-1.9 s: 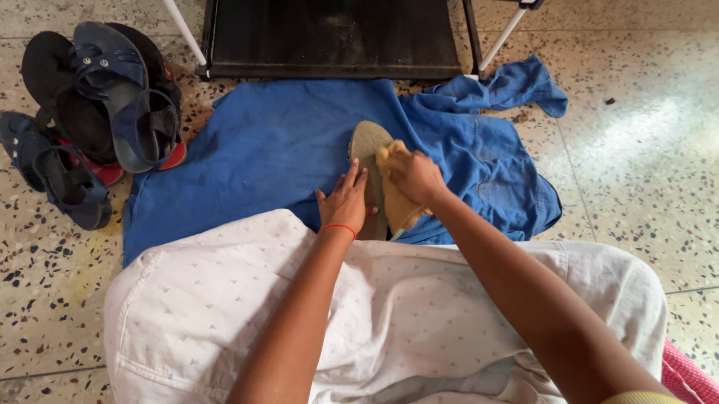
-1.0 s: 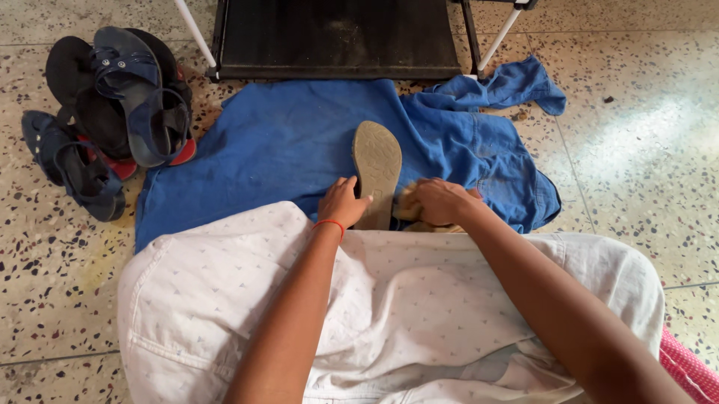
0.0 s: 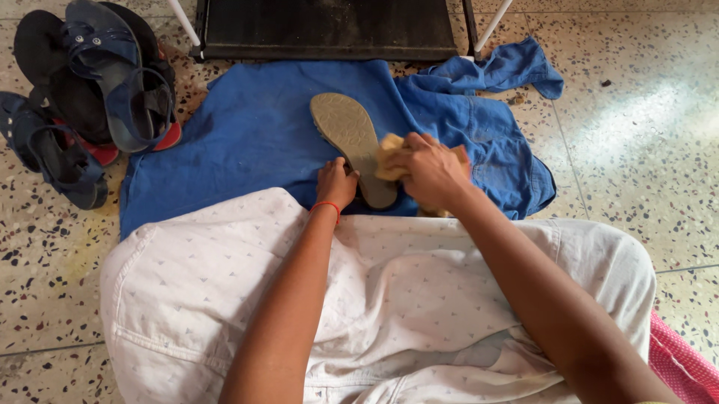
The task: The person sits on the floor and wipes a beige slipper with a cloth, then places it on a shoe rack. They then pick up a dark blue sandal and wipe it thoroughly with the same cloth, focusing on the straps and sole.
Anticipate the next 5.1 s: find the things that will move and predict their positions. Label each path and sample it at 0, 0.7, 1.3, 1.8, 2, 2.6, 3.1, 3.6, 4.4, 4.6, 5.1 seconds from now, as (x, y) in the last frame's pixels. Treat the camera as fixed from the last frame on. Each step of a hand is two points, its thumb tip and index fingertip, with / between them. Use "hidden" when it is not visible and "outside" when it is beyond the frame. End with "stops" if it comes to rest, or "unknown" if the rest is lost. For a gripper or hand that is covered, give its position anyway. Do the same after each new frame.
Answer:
olive slipper with beige sole: (355, 146) (356, 144) (355, 143) (357, 143) (369, 130) (348, 78) outside outside outside outside outside
yellow-tan wiping cloth: (404, 166) (406, 190) (397, 196) (445, 148) (452, 154) (485, 133) stops
left hand: (357, 173)/(346, 165) (357, 170)/(345, 161) (355, 170)/(342, 163) (355, 169)/(343, 159) (363, 160)/(354, 149) (359, 118)/(352, 107) outside outside outside outside outside
right hand: (409, 184)/(388, 168) (396, 183)/(396, 157) (395, 215)/(375, 212) (430, 151)/(425, 131) (430, 155)/(439, 126) (440, 115)/(401, 127) outside outside outside outside outside

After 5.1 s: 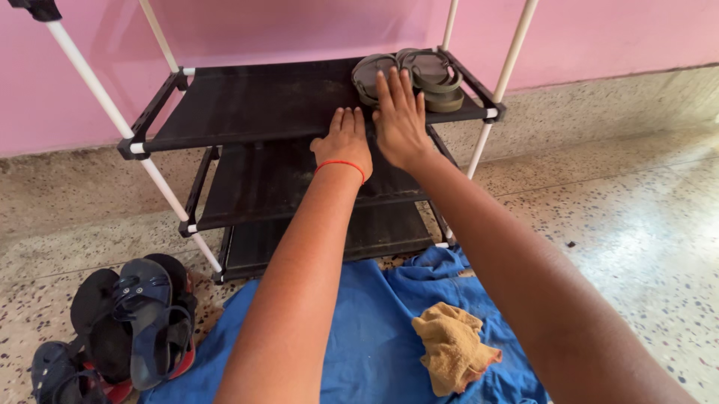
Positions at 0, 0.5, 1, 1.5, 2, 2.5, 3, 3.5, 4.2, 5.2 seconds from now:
dark blue strapped sandal: (65, 377) (65, 377) (65, 377) (65, 377) (65, 377) (65, 377) (65, 377) (62, 354) (114, 366) (366, 309)
left hand: (356, 156)/(354, 110) (344, 152)/(343, 100) (292, 176)/(290, 121) (215, 260)/(199, 194) (177, 320)/(157, 265) (154, 359)/(134, 318) (138, 361)/(118, 336) (119, 380)/(120, 372) (162, 336)/(158, 315) (372, 368)/(376, 352)
right hand: (380, 115)/(382, 73) (375, 140)/(383, 92) (336, 151)/(337, 96) (245, 226)/(229, 166) (227, 293)/(208, 241) (188, 332)/(169, 289) (167, 341)/(149, 297) (186, 346)/(170, 302) (181, 398)/(155, 308) (402, 352)/(379, 338)

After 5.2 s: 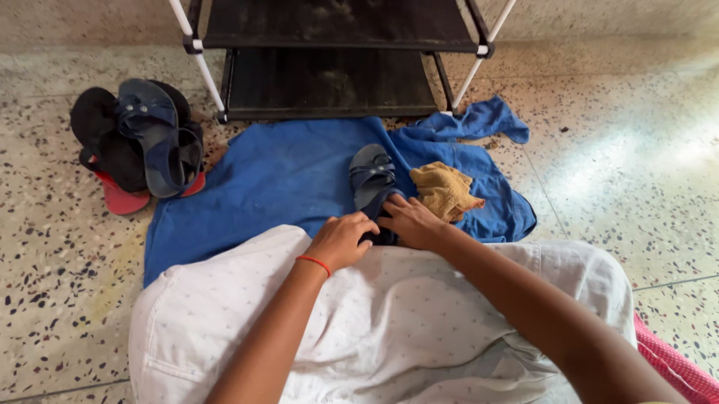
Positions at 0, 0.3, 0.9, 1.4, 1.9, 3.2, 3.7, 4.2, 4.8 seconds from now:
yellow-tan wiping cloth: (444, 190) (432, 204) (367, 174) (429, 200) (382, 169) (354, 157) (402, 169) (372, 173) (411, 167)
dark blue strapped sandal: (374, 189) (372, 191) (364, 173) stops
left hand: (370, 244)/(375, 232) (361, 225)/(362, 209) (362, 234)/(351, 206) (361, 234)/(350, 202) (366, 243)/(351, 185) (363, 244)/(352, 186) (363, 242)/(351, 187) (363, 244)/(352, 189) (319, 192)/(294, 170)
right hand: (396, 237)/(377, 223) (418, 206)/(414, 182) (374, 204)/(357, 197) (408, 199)/(410, 194) (382, 199)/(370, 181) (361, 180)/(346, 172) (398, 179)/(387, 164) (380, 195)/(366, 184) (408, 180)/(400, 159)

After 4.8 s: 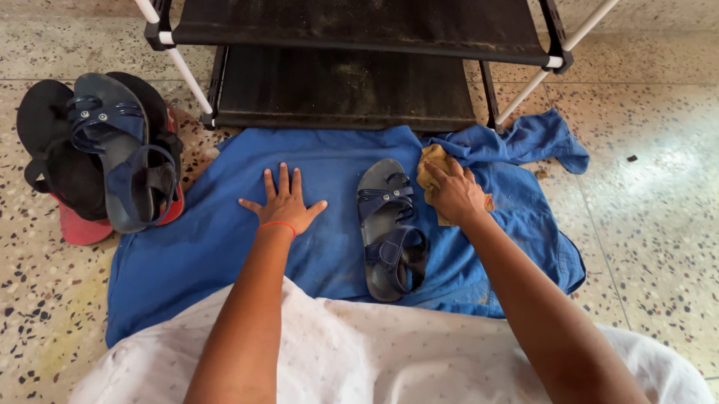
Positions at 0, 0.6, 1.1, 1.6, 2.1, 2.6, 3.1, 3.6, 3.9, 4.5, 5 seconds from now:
yellow-tan wiping cloth: (440, 177) (436, 178) (393, 195) (403, 242) (405, 233) (412, 215) (413, 221) (418, 219) (408, 226) (408, 226) (415, 230)
left hand: (324, 203)/(294, 170) (357, 236)/(339, 183) (369, 246)/(350, 191) (359, 234)/(351, 194) (366, 238)/(358, 196) (376, 241)/(370, 209) (381, 241)/(372, 213) (384, 244)/(370, 213) (383, 246)/(372, 212) (377, 243)/(371, 207) (379, 245)/(371, 205)
right hand: (434, 192)/(427, 164) (430, 184)/(423, 157) (393, 220)/(373, 203) (411, 272)/(378, 258) (404, 250)/(375, 233) (425, 244)/(398, 214) (425, 243)/(406, 215) (424, 242)/(405, 215) (414, 252)/(387, 236) stops

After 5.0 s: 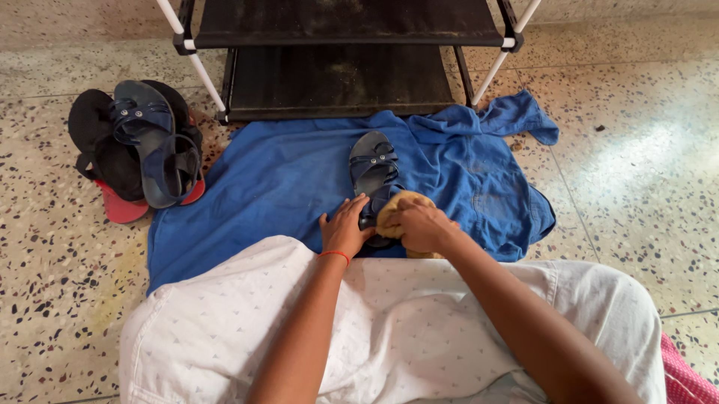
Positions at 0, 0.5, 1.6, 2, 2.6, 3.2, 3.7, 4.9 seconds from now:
yellow-tan wiping cloth: (404, 215) (402, 218) (401, 207) (399, 213) (388, 220) (417, 224) (416, 220) (382, 206)
dark blue strapped sandal: (376, 189) (376, 189) (368, 188) (368, 192) (363, 189) (372, 200) (367, 231) (367, 231)
left hand: (374, 232)/(365, 197) (373, 232)/(365, 198) (350, 207)/(347, 193) (356, 198)/(349, 206) (354, 198)/(349, 202) (353, 207)/(342, 203) (362, 205)/(355, 192) (355, 226)/(341, 196)
right hand: (408, 235)/(383, 223) (407, 235)/(385, 221) (406, 220)/(386, 201) (397, 217)/(389, 196) (389, 226)/(376, 212) (412, 220)/(409, 205) (413, 216)/(404, 194) (377, 209)/(373, 184)

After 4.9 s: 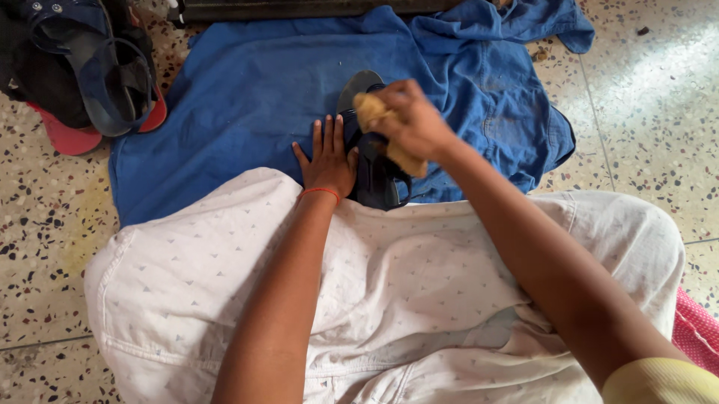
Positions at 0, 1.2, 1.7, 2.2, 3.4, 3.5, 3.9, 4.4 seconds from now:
yellow-tan wiping cloth: (384, 126) (399, 89) (410, 141) (388, 130) (375, 104) (387, 106) (373, 72) (432, 114)
right hand: (378, 129)/(374, 99) (407, 129)/(404, 113) (406, 156)/(391, 139) (385, 157)/(366, 126) (381, 143)/(360, 110) (384, 141)/(368, 112) (376, 112)/(367, 84) (421, 110)/(420, 81)

